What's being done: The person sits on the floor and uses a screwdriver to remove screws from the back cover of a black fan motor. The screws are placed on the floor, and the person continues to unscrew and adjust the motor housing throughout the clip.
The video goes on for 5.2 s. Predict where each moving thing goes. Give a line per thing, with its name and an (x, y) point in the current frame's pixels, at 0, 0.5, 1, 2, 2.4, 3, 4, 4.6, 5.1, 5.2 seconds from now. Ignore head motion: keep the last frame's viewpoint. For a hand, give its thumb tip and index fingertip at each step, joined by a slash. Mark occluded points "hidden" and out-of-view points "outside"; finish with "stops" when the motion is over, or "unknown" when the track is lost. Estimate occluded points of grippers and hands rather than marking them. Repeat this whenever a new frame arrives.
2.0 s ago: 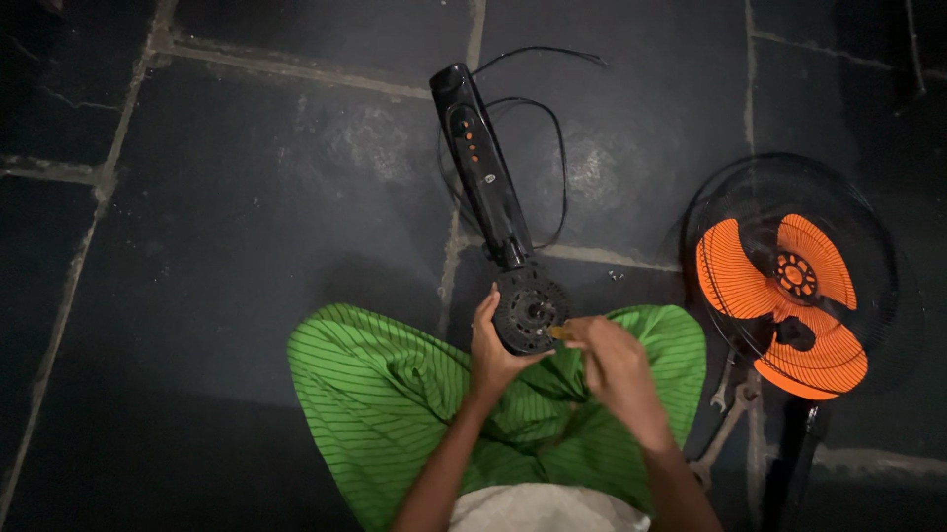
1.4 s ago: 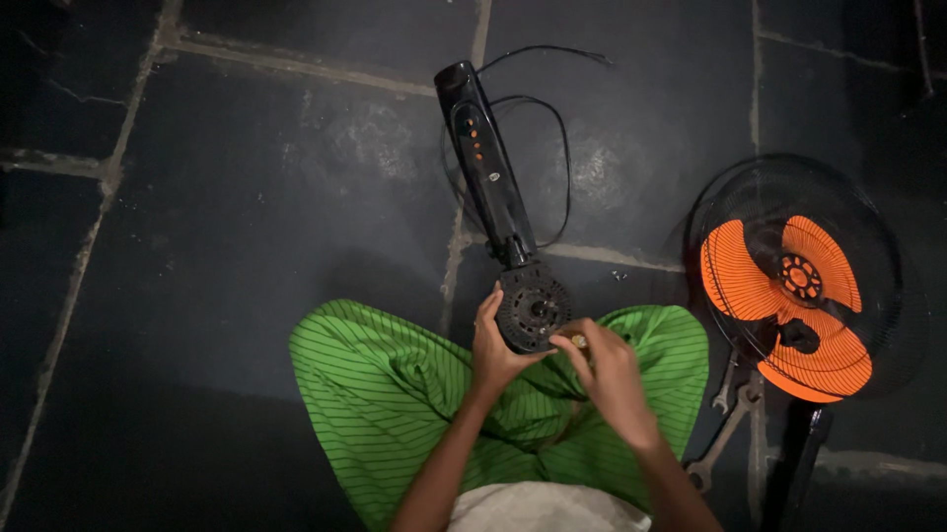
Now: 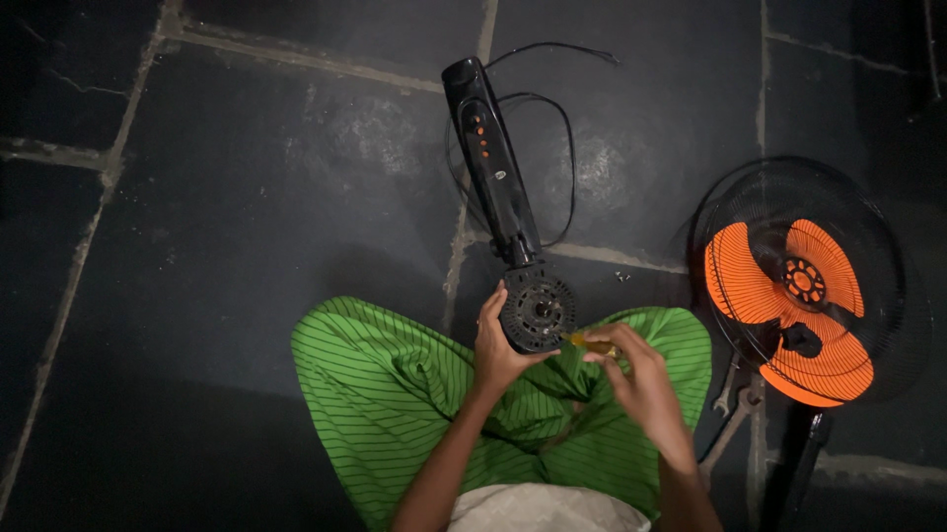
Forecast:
yellow-handled screwdriver: (580, 341) (580, 340) (570, 335) (557, 336) (572, 324) (583, 340) (580, 336) (573, 332) (566, 328) (563, 330)
right hand: (595, 358)/(587, 340) (594, 354)/(585, 339) (559, 341)/(564, 327) (562, 352)/(562, 350) (584, 329)/(586, 318) (611, 361)/(603, 338) (590, 353)/(599, 333) (548, 348)/(562, 340) (597, 342)/(572, 326) (593, 346)/(565, 327)

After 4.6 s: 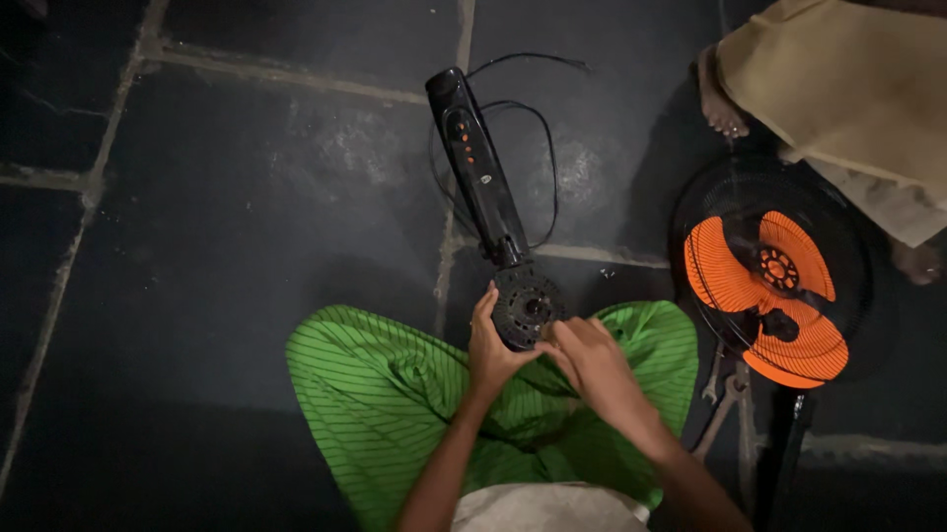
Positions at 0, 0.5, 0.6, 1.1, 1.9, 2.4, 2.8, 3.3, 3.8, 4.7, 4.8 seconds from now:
yellow-handled screwdriver: (566, 334) (559, 330) (556, 332) (557, 330) (559, 328) (561, 330) (567, 332) (566, 330) (569, 330) (551, 324) (546, 327)
right hand: (542, 351)/(556, 343) (590, 343)/(565, 328) (586, 347)/(558, 329) (571, 345)/(552, 338) (577, 333)/(568, 324) (561, 329)/(580, 324) (571, 342)/(580, 327) (577, 342)/(583, 328) (571, 344)/(581, 332) (552, 324)/(569, 327) (545, 327)/(562, 330)

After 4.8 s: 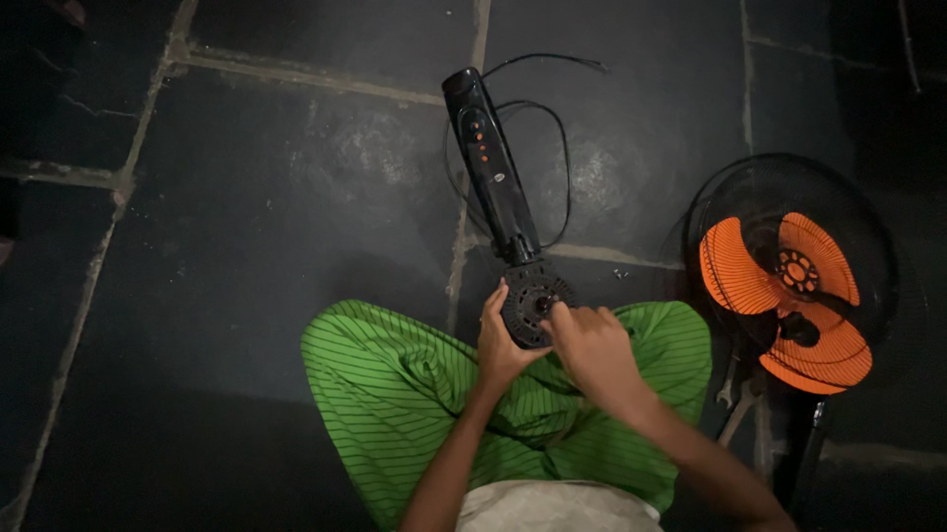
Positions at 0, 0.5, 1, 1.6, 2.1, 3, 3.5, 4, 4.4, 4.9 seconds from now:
yellow-handled screwdriver: (549, 324) (557, 326) (560, 323) (563, 320) (569, 322) (563, 330) (556, 320) (550, 310) (413, 275) (413, 275)
left hand: (557, 344)/(502, 286) (556, 347)/(501, 287) (554, 349)/(499, 289) (554, 350)/(499, 289) (553, 350)/(498, 288) (555, 349)/(497, 283) (551, 348)/(496, 285) (553, 349)/(497, 284) (555, 350)/(496, 284) (453, 275)/(429, 259)
right hand: (548, 323)/(565, 327) (565, 340)/(570, 335) (595, 345)/(570, 336) (591, 342)/(565, 321) (563, 335)/(573, 325) (583, 353)/(559, 336) (574, 354)/(548, 331) (567, 334)/(566, 321) (583, 301)/(582, 294) (590, 314)/(588, 310)

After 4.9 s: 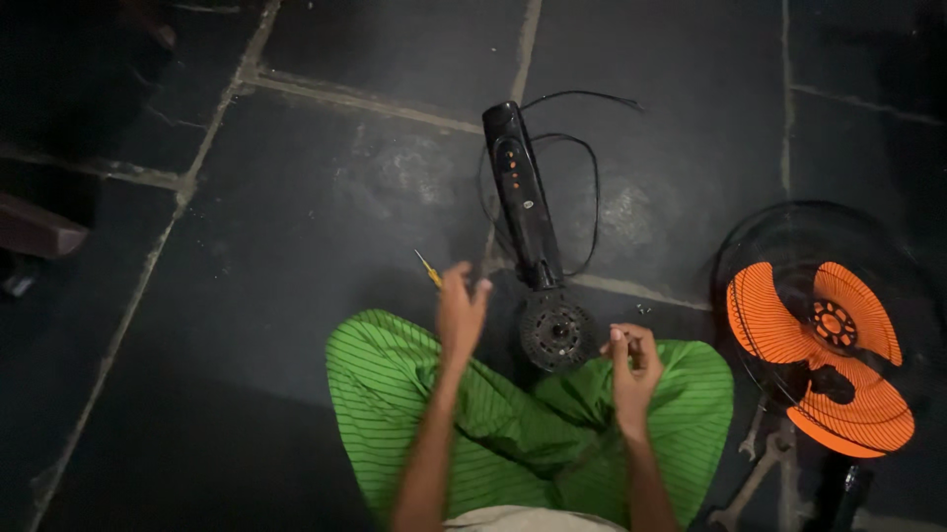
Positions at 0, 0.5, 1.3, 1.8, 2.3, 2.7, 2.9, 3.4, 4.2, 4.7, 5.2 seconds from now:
yellow-handled screwdriver: (429, 270) (450, 266) (683, 432) (694, 416) (703, 401) (710, 391) (663, 371) (594, 330) (570, 316) (567, 320) (566, 323)
left hand: (486, 284)/(465, 268) (455, 268)/(438, 265) (612, 429)/(593, 390) outside/(727, 502) (677, 492)/(677, 421) (573, 397)/(520, 340) (569, 379)/(505, 310) (574, 371)/(517, 305) stops
right hand: (616, 335)/(614, 330) (622, 332)/(618, 329) (652, 413)/(636, 396) outside (757, 515)/(767, 486) (635, 389)/(639, 365) (610, 370)/(617, 344) (612, 358)/(624, 342) (591, 348)/(603, 335) (601, 361)/(590, 339) (594, 361)/(585, 338)

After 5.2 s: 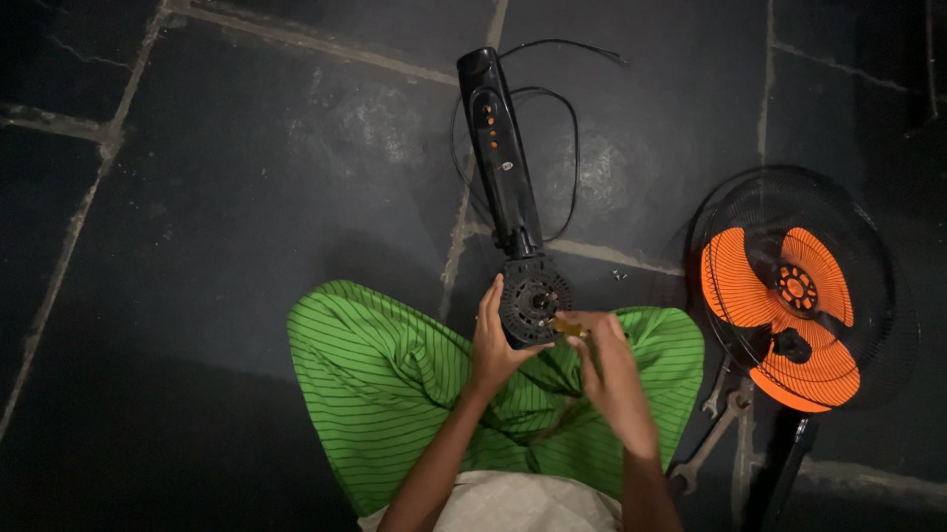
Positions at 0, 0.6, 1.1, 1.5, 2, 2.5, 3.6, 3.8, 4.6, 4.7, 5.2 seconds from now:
right hand: (573, 339)/(565, 316) (572, 332)/(577, 306) (601, 348)/(570, 324) (594, 327)/(593, 308) (581, 330)/(580, 311) (586, 326)/(590, 299) (599, 328)/(599, 308) (598, 330)/(604, 306) (580, 333)/(581, 322) (578, 337)/(571, 327) (578, 339)/(585, 315)

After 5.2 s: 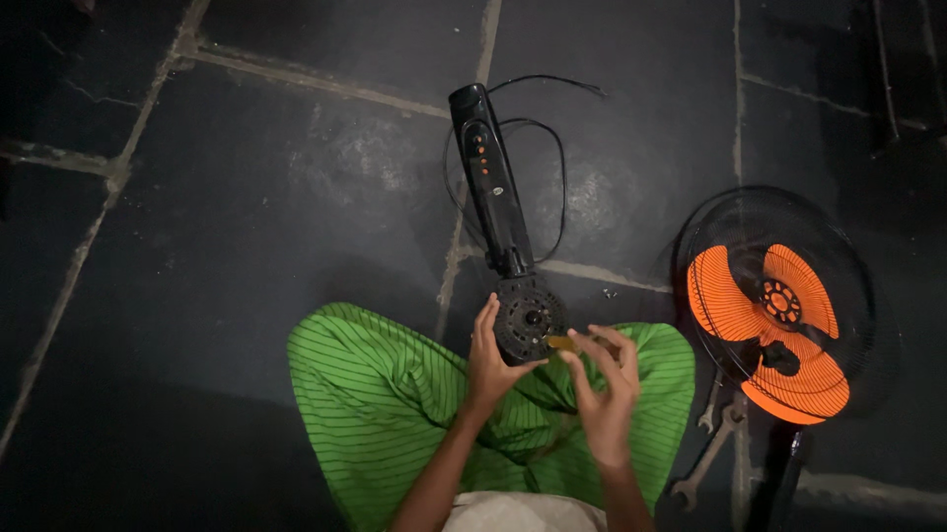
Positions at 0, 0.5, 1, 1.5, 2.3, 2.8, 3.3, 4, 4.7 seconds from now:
yellow-handled screwdriver: (559, 343) (564, 344) (563, 342) (560, 339) (561, 337) (562, 339) (569, 336) (567, 325) (578, 359)
right hand: (568, 358)/(573, 333) (582, 357)/(579, 333) (578, 351)/(582, 331) (575, 352)/(574, 330) (564, 350)/(568, 323) (576, 348)/(572, 329) (578, 343)/(597, 315) (567, 333)/(568, 310) (534, 336)/(550, 336)

